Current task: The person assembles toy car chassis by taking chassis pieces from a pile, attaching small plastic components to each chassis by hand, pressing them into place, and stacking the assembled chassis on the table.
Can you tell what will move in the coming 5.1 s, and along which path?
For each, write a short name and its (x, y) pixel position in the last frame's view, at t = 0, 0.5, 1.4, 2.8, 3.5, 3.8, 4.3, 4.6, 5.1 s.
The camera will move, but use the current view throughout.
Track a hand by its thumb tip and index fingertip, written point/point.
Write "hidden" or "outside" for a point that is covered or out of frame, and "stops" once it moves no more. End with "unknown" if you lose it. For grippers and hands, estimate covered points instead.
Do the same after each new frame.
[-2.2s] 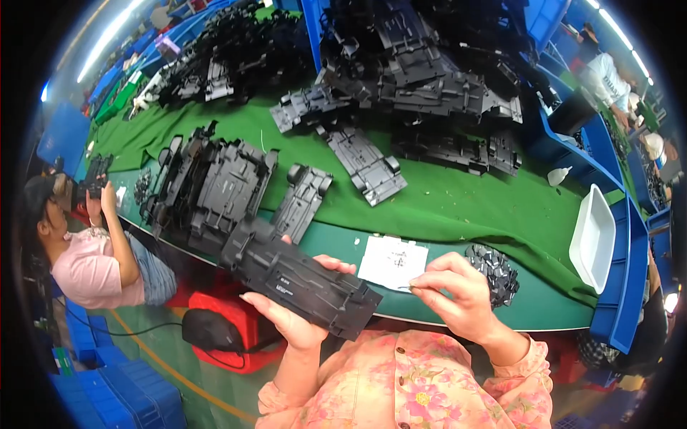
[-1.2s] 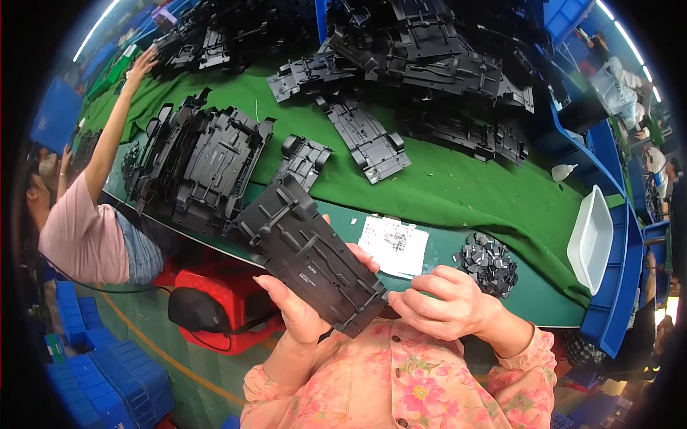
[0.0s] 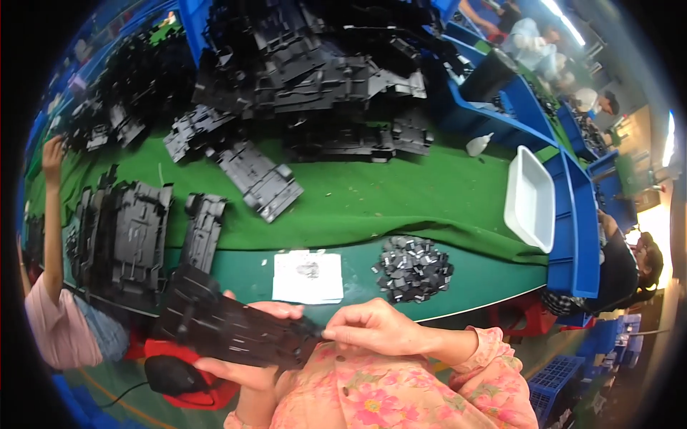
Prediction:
black toy car chassis: (236, 325) (243, 306) (245, 308) (237, 308) (249, 272) (254, 271) (255, 272) (256, 270) (226, 285)
small black plastic piece: hidden hidden hidden (311, 268) (318, 308) (294, 344) stops
left hand: (189, 369)/(221, 282) (189, 315)/(246, 284) (194, 314)/(258, 290) (200, 312)/(236, 281) (208, 287)/(245, 255) (215, 281)/(261, 252) (221, 282)/(265, 254) (221, 288)/(266, 255) (217, 338)/(241, 265)
right hand: (332, 335)/(331, 339) (404, 248)/(397, 242) (388, 244)/(385, 237) (336, 281)/(321, 271) (326, 303)/(325, 299) (317, 342)/(302, 336) (318, 343)/(298, 340) (320, 347)/(297, 342) (306, 336)/(308, 342)

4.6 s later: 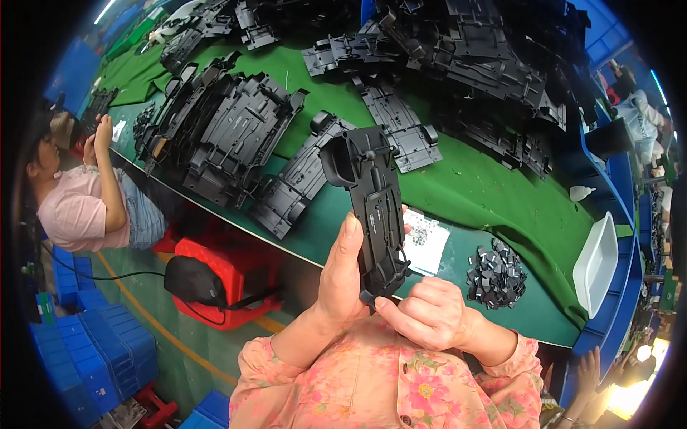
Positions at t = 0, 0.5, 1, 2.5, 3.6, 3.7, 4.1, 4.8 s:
black toy car chassis: (374, 212) (342, 214) (331, 206) (256, 129) stops
black toy car chassis: (398, 124) (398, 124) (398, 124) (423, 154) (328, 222) (330, 221) (349, 230) (350, 232)
left hand: (338, 215)/(390, 202) (325, 267)/(365, 200) (292, 238)/(334, 184) (321, 179)/(317, 153) (275, 210)/(342, 182) (279, 211)/(346, 184) (302, 216)/(362, 196) (298, 221)/(366, 205)
right hand: (398, 313)/(385, 301) (393, 298)/(388, 304) (387, 303)/(384, 313) (460, 211)/(457, 213) (517, 265)/(522, 255) (520, 264)/(523, 256) (500, 253)/(503, 246) (471, 264)/(466, 253)

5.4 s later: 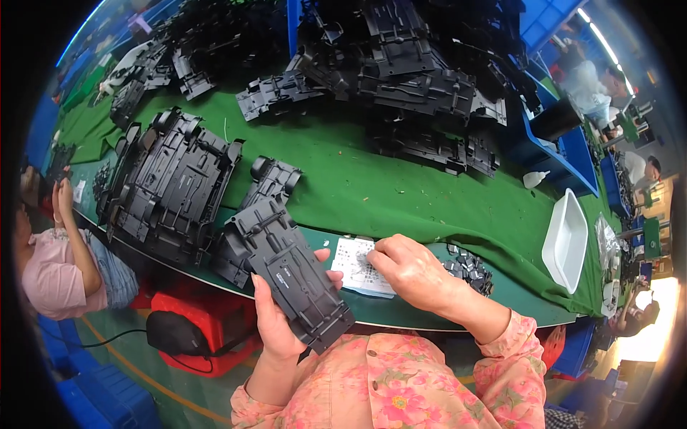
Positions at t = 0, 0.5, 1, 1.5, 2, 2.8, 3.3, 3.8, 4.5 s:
black toy car chassis: (290, 273) (295, 269) (305, 269) (305, 270) (306, 271) (303, 300) (291, 276) (293, 275) (287, 275)
small black plastic piece: (365, 258) (381, 258) (383, 282) (370, 318) (366, 320) (367, 326) hidden hidden hidden
left hand: (248, 274)/(305, 245) (250, 267)/(312, 241) (247, 266)/(319, 241) (251, 279)/(331, 247) (251, 290)/(324, 248) (254, 352)/(324, 277) (241, 298)/(299, 251) (247, 295)/(301, 251) (240, 294)/(301, 250)
right hand: (387, 271)/(378, 260) (389, 256)/(391, 258) (394, 285)/(393, 281) (397, 328)/(385, 315) (392, 331)/(381, 319) (387, 328)/(380, 328) (453, 254)/(455, 245) (451, 256)/(453, 248) (398, 264)/(392, 255)

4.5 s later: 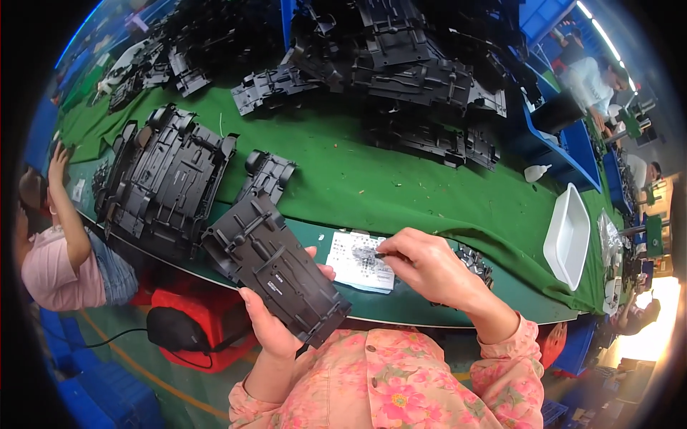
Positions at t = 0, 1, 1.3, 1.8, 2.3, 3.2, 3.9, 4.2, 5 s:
black toy car chassis: (279, 270) (271, 273) (273, 267) (286, 255) (306, 247) (317, 245) (256, 243) (135, 176) (146, 168)
black toy car chassis: (413, 83) (413, 83) (413, 83) (413, 83) (413, 83) (413, 83) (413, 83) (413, 83) (389, 73)
small black plastic piece: (380, 255) (360, 251) (369, 254) (373, 276) (343, 330) (336, 329) hidden hidden hidden
left hand: (232, 290)/(294, 245) (229, 293)/(285, 246) (228, 280)/(287, 241) (248, 249)/(298, 223) (279, 245)/(324, 223) (293, 254)/(332, 224) (233, 237)/(262, 213) (129, 170)/(128, 160) (120, 162)/(116, 147)
right hand: (394, 259)/(387, 249) (381, 259)/(374, 252) (386, 262)/(380, 255) (381, 276)/(387, 277) (365, 333)/(354, 326) (360, 337)/(350, 332) (390, 314)/(392, 311) (378, 319)/(378, 310) (443, 109)/(439, 121)

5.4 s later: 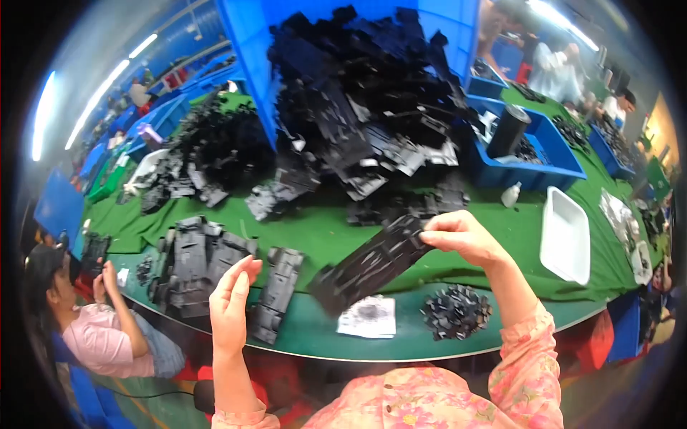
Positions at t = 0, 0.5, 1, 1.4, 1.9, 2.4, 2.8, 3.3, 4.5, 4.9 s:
black toy car chassis: (371, 264) (389, 343) (335, 335) (322, 334) (307, 334) (299, 333) (299, 331) (307, 326) hidden (305, 325)
small black plastic piece: hidden hidden hidden (422, 310) (376, 310) (365, 309) (370, 307) (375, 314) (372, 314) (379, 339)
left hand: (241, 279)/(250, 262) (351, 352)/(395, 340) (300, 343)/(347, 329) (293, 343)/(335, 326) (281, 344)/(318, 322) (278, 345)/(312, 320) (273, 338)/(309, 313) (275, 334)/(312, 307) unknown
right hand: (420, 237)/(420, 244) (411, 299)/(408, 298) (427, 305)/(432, 299) (429, 304)/(429, 299) (385, 311)/(382, 305) (379, 313)/(376, 309) (381, 309)/(380, 305) (380, 311)/(384, 313) (376, 312)/(381, 313) (391, 343)/(386, 337)

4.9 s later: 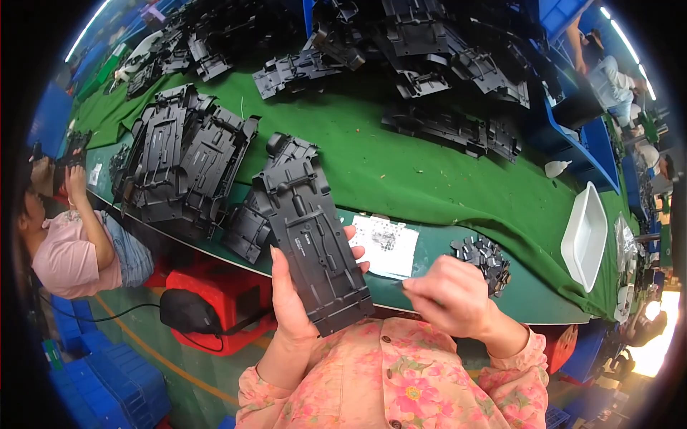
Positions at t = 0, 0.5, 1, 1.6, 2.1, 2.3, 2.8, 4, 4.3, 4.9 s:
black toy car chassis: (313, 245) (316, 245) (318, 244) (299, 270) (293, 252) (298, 249) (303, 252) (304, 242) (308, 237) (333, 233)
small black plastic piece: (401, 283) (375, 305) (370, 306) (367, 308) hidden hidden hidden hidden hidden hidden
small black plastic piece: hidden hidden hidden hidden hidden hidden (448, 246) (389, 238) (395, 249) (354, 317)
left hand: (265, 248)/(332, 222) (265, 255)/(337, 226) (271, 267)/(338, 231) (252, 317)/(335, 263) (240, 283)/(304, 232) (248, 269)/(304, 227) (257, 265)/(314, 229) (264, 250)/(317, 220) (269, 235)/(320, 210) (304, 235)/(345, 211)
right hand: (413, 291)/(412, 283) (398, 315)/(388, 306) (393, 317)/(382, 308) (378, 314)/(375, 322) (413, 307)/(407, 302) (469, 257)/(468, 250) (459, 249)/(457, 241) (402, 244)/(401, 236) (406, 246)/(405, 251) (372, 318)/(364, 311)

